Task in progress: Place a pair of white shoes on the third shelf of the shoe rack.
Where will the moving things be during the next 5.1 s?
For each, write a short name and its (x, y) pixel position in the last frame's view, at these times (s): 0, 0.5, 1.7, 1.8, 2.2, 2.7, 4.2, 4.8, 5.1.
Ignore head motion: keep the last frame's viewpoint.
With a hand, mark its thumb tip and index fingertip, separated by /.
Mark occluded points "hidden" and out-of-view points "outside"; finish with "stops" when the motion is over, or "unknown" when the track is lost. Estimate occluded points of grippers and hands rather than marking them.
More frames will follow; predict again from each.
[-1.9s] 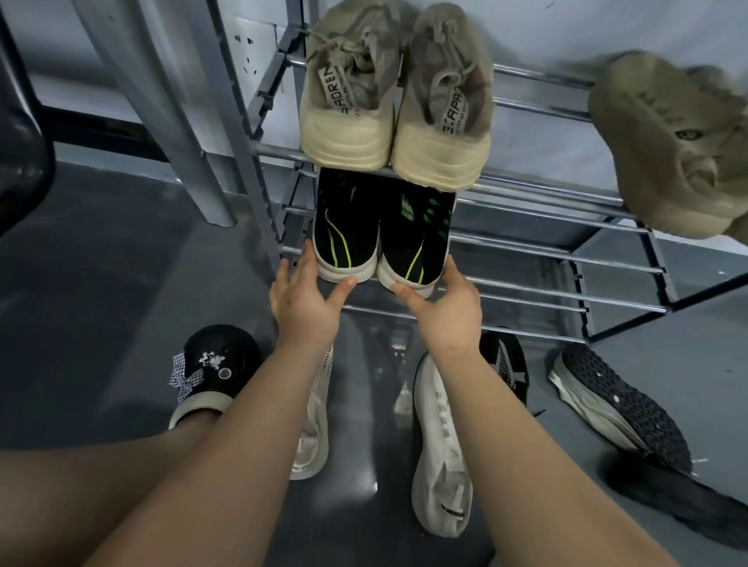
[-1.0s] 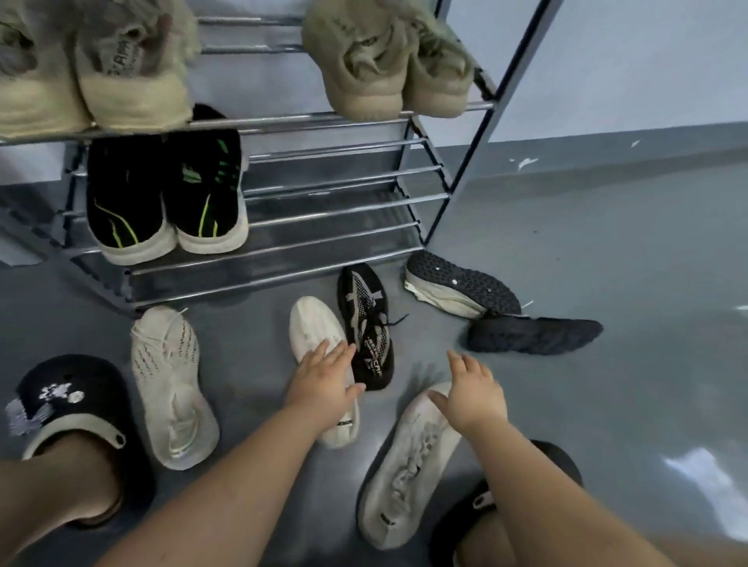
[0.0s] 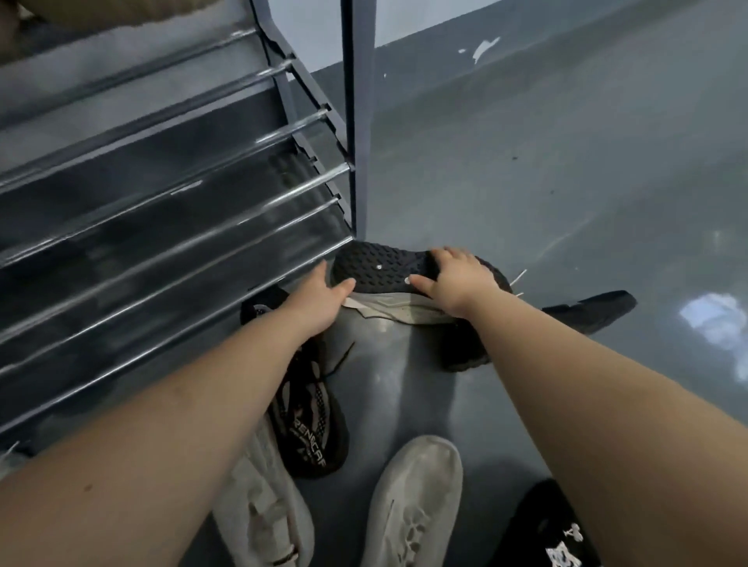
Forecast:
white knit sneaker with green accents: (409, 282) (407, 295) (139, 442) (159, 457) (168, 508) (157, 524) (156, 471) stops
left hand: (356, 278)/(325, 259) (375, 269)/(354, 273) outside/(85, 512) outside/(102, 516) outside/(130, 565) outside outside/(184, 557) outside/(324, 524) outside/(356, 531)
right hand: (408, 274)/(431, 248) (402, 284)/(432, 266) outside/(184, 458) outside/(116, 521) outside outside/(152, 562) outside/(343, 500) (424, 566)/(443, 484) (436, 563)/(462, 484)

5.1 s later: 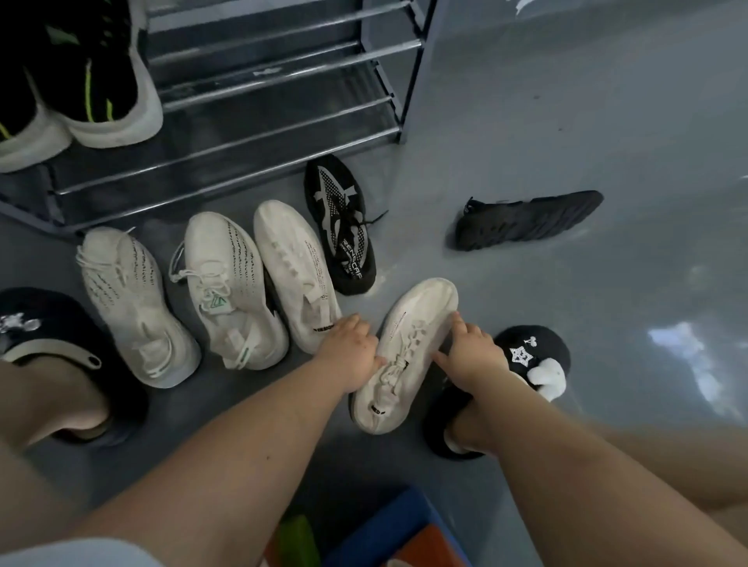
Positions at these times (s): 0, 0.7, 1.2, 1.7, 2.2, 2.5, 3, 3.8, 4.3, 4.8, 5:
white sneaker with black heel lettering: (406, 354) (397, 337) (361, 307) (250, 287) (230, 284) (225, 285) (221, 290) (289, 231) (374, 168) (295, 105) (269, 61)
white sneaker with black heel lettering: (297, 275) (297, 275) (297, 275) (297, 275) (305, 274) (300, 275) (290, 277) (374, 226) (465, 181) (386, 95) (358, 44)
left hand: (387, 353)/(375, 330) (374, 326)/(369, 326) (339, 306)/(335, 318) (227, 293)/(235, 297) (216, 289)/(220, 297) (243, 302)/(234, 293) (240, 307)/(230, 296) (304, 262)/(298, 247) (382, 209)/(374, 188) (309, 133)/(299, 127) (284, 88)/(274, 83)
right hand: (432, 347)/(457, 308) (413, 316)/(435, 306) (377, 291)/(377, 304) (278, 269)/(287, 286) (309, 312)/(346, 315) (293, 317)/(331, 320) (296, 302)/(311, 310) (384, 262)/(379, 272) (476, 225)/(460, 238) (403, 123)/(403, 148) (377, 69)/(382, 100)

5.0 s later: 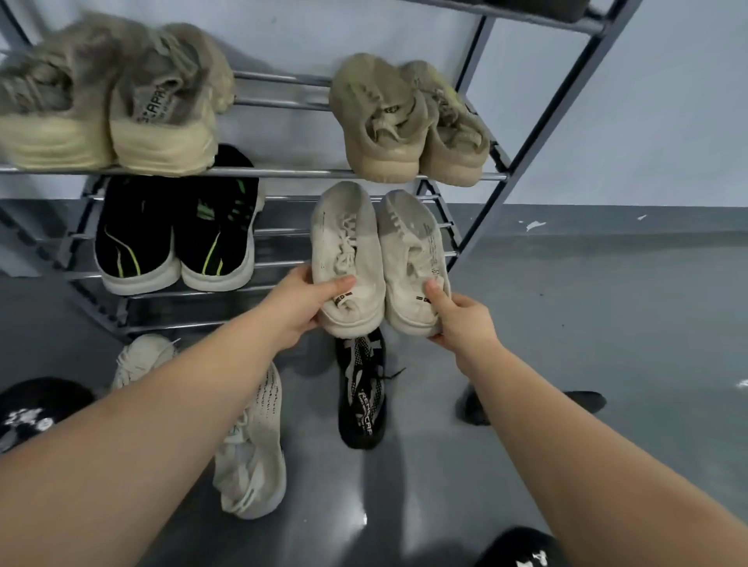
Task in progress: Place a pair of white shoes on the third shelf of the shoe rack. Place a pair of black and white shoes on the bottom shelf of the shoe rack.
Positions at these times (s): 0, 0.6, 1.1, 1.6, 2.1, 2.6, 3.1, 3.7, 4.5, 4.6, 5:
white sneaker with black heel lettering: (347, 260) (356, 226) (356, 225) (354, 219) stops
white sneaker with black heel lettering: (414, 262) (412, 229) (412, 228) (410, 220) stops
black sneaker with white pattern: (555, 403) (555, 403) (555, 403) (555, 403) (555, 403) (555, 403) (521, 408) (437, 367) (295, 352) (293, 361) (292, 378)
left hand: (353, 278)/(344, 268) (367, 224)/(355, 223) (363, 221)/(343, 223) (355, 369)/(342, 306) (357, 430)/(357, 365) (464, 408)/(454, 362) (487, 403)/(482, 381) (407, 330)/(406, 331) (259, 380)/(277, 383) (269, 395)/(283, 397) (281, 389)/(292, 403)
right hand: (425, 280)/(424, 301) (429, 225)/(437, 241) (426, 239)/(431, 247) (408, 368)/(435, 328) (414, 418)/(435, 370) (517, 413)/(540, 386) (515, 400)/(529, 375) (426, 360)/(455, 349) (285, 358)/(303, 383) (269, 373)/(293, 380) (281, 398)/(307, 392)

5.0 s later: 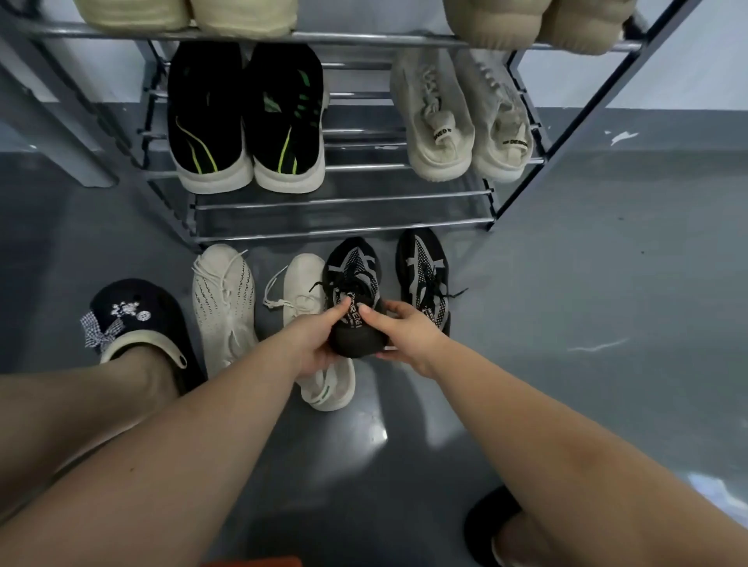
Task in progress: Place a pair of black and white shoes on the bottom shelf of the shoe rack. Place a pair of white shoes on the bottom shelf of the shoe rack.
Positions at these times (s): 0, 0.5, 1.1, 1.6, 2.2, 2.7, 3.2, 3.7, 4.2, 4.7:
black sneaker with white pattern: (423, 278) (423, 291) (422, 289) (417, 297) (359, 242) (303, 239) (285, 230) (287, 226) (285, 223) (282, 223)
black sneaker with white pattern: (354, 295) (376, 297) (378, 297) (368, 309) (282, 257) (245, 246) (228, 238) (231, 234) (229, 226) (230, 223)
left hand: (355, 298)/(363, 314) (384, 316)/(366, 324) (398, 321)/(384, 311) (382, 312)/(365, 313) (295, 268)/(294, 265) (250, 249)/(251, 247) (252, 240)/(215, 245) (249, 266)/(220, 249) (237, 237)/(213, 222) (245, 255)/(221, 252)
right hand: (357, 306)/(376, 304) (427, 319)/(455, 333) (415, 319)/(427, 328) (409, 317)/(419, 325) (349, 265)/(364, 274) (298, 247)/(311, 252) (277, 236)/(290, 237) (285, 245)/(303, 230) (279, 235)/(303, 220) (289, 243)/(319, 224)

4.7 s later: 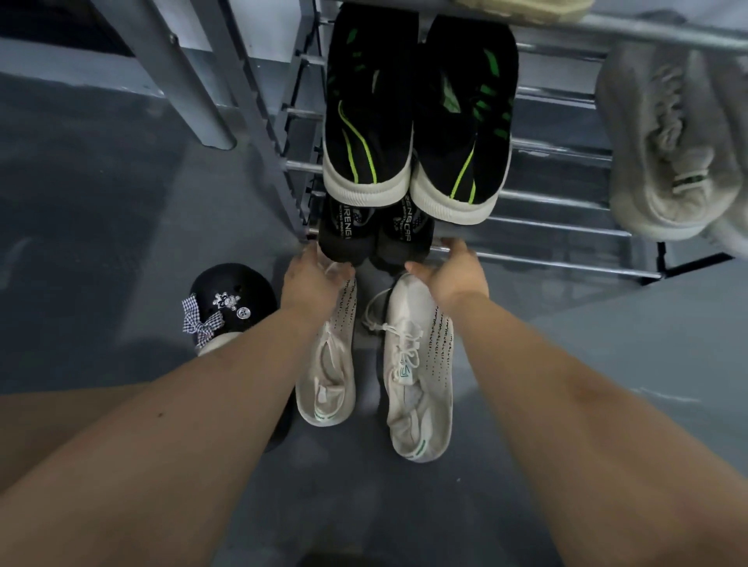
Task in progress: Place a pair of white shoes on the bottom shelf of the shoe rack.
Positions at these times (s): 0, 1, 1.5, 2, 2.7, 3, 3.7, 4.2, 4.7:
white knit sneaker with green accents: (417, 368) (508, 416) (522, 431) (534, 431) (614, 386) (634, 347) (615, 268) (619, 270) (631, 258)
white knit sneaker with green accents: (327, 351) (481, 394) (494, 407) (503, 420) (600, 418) (630, 367) (599, 245) (605, 248) (614, 246)
left hand: (357, 265)/(328, 250) (466, 372)/(442, 320) (453, 410)/(424, 399) (472, 458)/(446, 420) (523, 409)/(520, 395) (544, 370)/(535, 359) (557, 263)/(533, 244) (552, 301)/(512, 242) (569, 273)/(522, 230)
right hand: (408, 261)/(442, 242) (518, 413)/(523, 415) (490, 460)/(506, 450) (480, 476)/(529, 451) (572, 417)/(575, 397) (588, 382)/(591, 361) (586, 271)/(603, 262) (576, 299)/(618, 288) (599, 274)/(642, 264)

